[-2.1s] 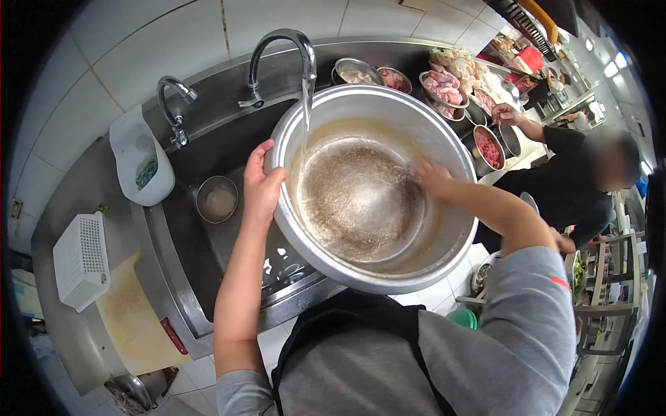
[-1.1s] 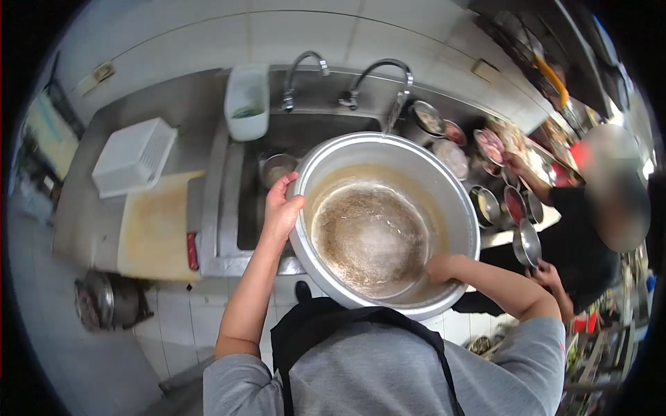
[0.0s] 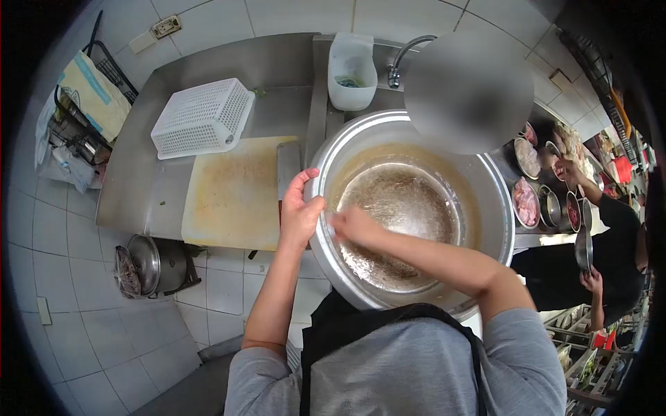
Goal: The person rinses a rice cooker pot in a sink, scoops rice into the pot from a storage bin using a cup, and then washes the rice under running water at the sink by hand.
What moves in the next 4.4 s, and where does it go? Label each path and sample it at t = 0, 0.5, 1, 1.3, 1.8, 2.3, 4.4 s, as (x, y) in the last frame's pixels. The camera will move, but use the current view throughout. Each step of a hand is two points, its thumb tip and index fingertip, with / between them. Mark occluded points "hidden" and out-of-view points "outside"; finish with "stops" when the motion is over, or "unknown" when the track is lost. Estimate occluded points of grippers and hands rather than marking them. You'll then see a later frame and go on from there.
large metal rice cooker pot: (409, 215) (386, 200) (387, 196) (397, 201) (431, 198) (509, 199) hidden
small white cap: (345, 195) (315, 186) hidden hidden hidden hidden hidden
left hand: (321, 200)/(317, 172) (302, 193)/(300, 166) (305, 197)/(307, 171) (306, 197)/(301, 166) (354, 164)/(351, 136) (433, 177)/(438, 173) unknown
right hand: (331, 221)/(337, 236) (313, 194)/(315, 191) (418, 174)/(417, 171) (440, 268)/(439, 260) (516, 224)/(519, 225) (596, 162)/(598, 159) unknown

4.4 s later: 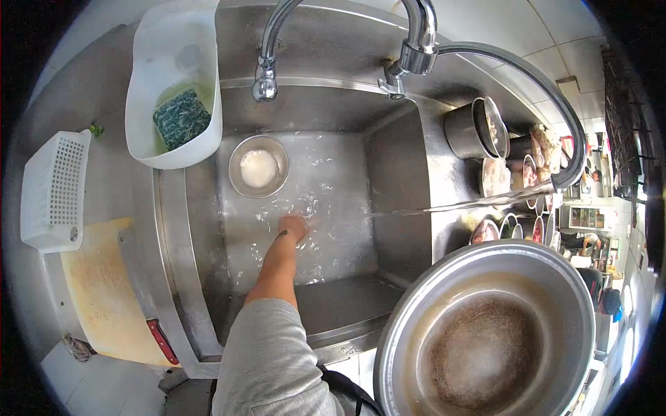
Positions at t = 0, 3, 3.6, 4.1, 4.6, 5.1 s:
large metal rice cooker pot: hidden hidden hidden (452, 332) (445, 348) (444, 351)
chrome faucet handle: (391, 88) (391, 88) (391, 88) (391, 88) (397, 86) (428, 100)

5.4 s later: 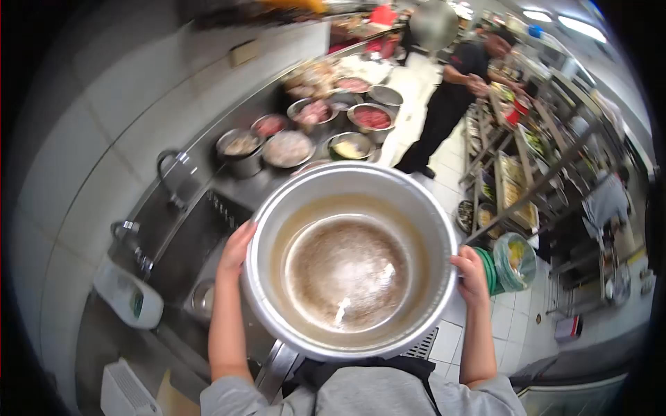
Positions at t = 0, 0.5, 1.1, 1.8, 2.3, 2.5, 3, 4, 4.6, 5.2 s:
large metal rice cooker pot: (351, 261) (477, 265) (485, 236) (471, 189) (461, 159) (465, 143) (468, 77) (434, 42) (422, 42) (404, 44)
small white cap: hidden (551, 256) (516, 237) (493, 226) (486, 194) (492, 175) (495, 103) hidden hidden hidden
left hand: (254, 223)/(263, 218) (366, 236)/(373, 239) (427, 237)/(425, 239) (456, 170)/(453, 169) (450, 141)/(448, 141) (454, 122)/(453, 123) (455, 57)/(454, 58) (430, 27)/(428, 27) (427, 30)/(426, 31) (411, 34)/(408, 34)
right hand: (452, 259)/(463, 261) (557, 241)/(551, 232) (515, 229)/(516, 227) (495, 216)/(493, 216) (487, 185)/(484, 186) (492, 166)/(488, 166) (495, 95)/(490, 92) (458, 57)/(456, 56) (443, 52)/(440, 53) (415, 56)/(414, 58)

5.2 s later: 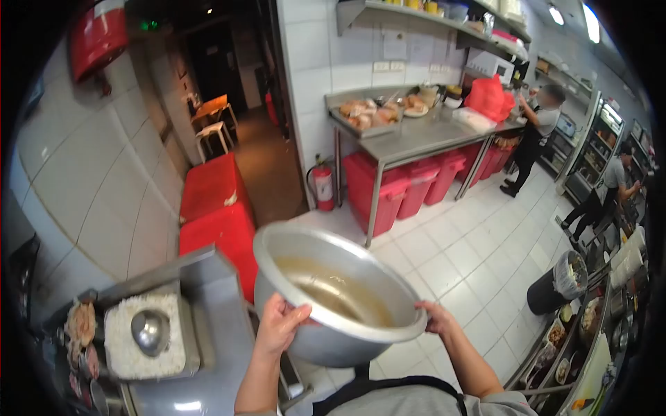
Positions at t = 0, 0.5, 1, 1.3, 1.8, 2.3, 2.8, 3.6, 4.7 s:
large metal rice cooker pot: (335, 295) (385, 241) (364, 233) (379, 216) (421, 214) (428, 234) (420, 236) (415, 243) (415, 243)
red rice storage bin: (444, 177) (444, 177) (444, 177) (444, 177) (444, 177) (444, 177) (447, 173) (454, 173) (478, 170)
red bin lid with label: (450, 159) (450, 159) (450, 159) (450, 159) (450, 159) (450, 159) (451, 158) (457, 162) (474, 163)
small white cap: hidden (459, 249) (418, 149) (414, 141) stops
left hand: (307, 305)/(308, 289) (367, 229)/(360, 218) (365, 221)/(356, 221) (383, 202)/(376, 206) (427, 213)/(424, 215) (436, 247)/(431, 250) (434, 244)/(434, 246) (436, 251)/(433, 257) (465, 171)/(465, 175)
right hand: (415, 309)/(412, 310) (455, 234)/(457, 236) (418, 147)/(420, 141) (414, 139)/(417, 135) (443, 197)/(446, 209) (446, 218)/(445, 222) (462, 161)/(458, 164) (466, 175)/(464, 175) (492, 176)/(491, 178)

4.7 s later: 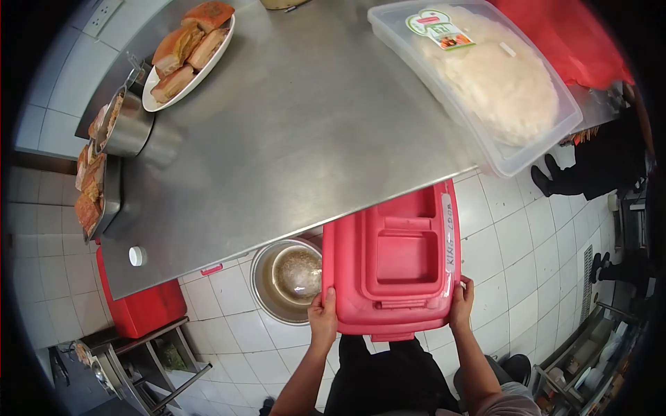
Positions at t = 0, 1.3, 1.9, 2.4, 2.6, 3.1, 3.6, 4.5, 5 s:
left hand: (327, 291)/(335, 289) (296, 346)/(289, 336) (291, 381)/(281, 371) (291, 389)/(282, 381) (296, 387)/(287, 379) (294, 381)/(285, 373) (212, 371)/(169, 346) unknown

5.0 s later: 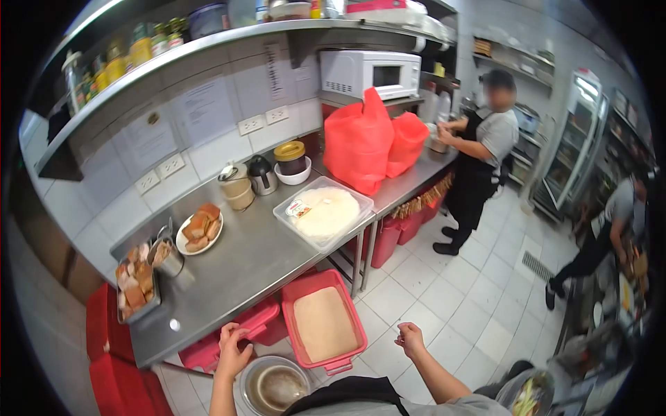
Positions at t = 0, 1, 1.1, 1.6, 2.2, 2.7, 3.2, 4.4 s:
red rice storage bin: (324, 321) (324, 321) (324, 321) (324, 321) (324, 321) (324, 321) (321, 320) (304, 314)
left hand: (250, 347)/(246, 332) (210, 330)/(206, 309) (210, 327)/(206, 307) (214, 328)/(210, 307) stops
right hand: (399, 326)/(400, 327) (177, 299)/(184, 279) (160, 286)/(169, 264) (170, 283)/(183, 261) (211, 286)/(207, 260) (272, 312)/(273, 304) (335, 354)/(351, 363) (265, 322)/(264, 327)

